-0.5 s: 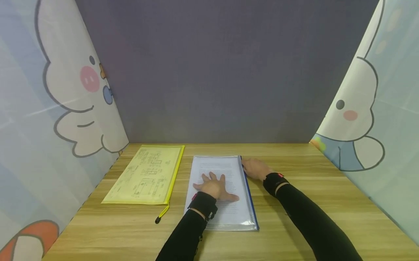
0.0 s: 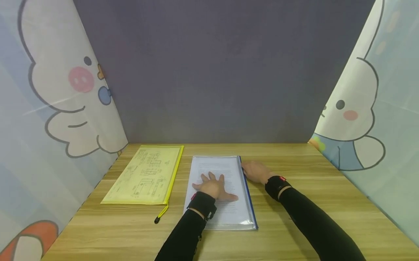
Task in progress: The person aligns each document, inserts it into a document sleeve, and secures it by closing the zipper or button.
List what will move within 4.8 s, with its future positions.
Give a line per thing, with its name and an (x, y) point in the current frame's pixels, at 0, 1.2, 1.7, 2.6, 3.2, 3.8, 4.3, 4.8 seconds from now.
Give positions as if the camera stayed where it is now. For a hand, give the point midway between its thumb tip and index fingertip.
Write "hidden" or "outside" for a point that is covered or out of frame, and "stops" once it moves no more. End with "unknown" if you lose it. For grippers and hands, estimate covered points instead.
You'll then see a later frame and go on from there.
clear document sleeve with blue zipper: (219, 190) (219, 189) (220, 189) (219, 188) (220, 187) (219, 184) (219, 179) (219, 174)
right hand: (243, 172) (243, 175) (243, 175) (245, 181) (246, 182) (244, 178) (245, 175) (245, 172)

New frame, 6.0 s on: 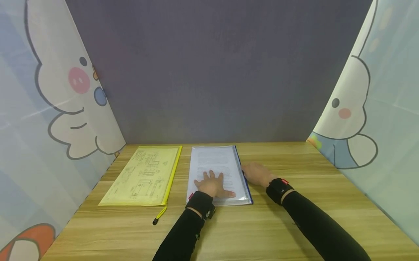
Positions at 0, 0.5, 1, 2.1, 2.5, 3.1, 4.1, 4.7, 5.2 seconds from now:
right hand: (244, 175) (244, 179) (246, 182) (247, 188) (248, 190) (249, 193) (250, 200) (253, 203) (256, 207)

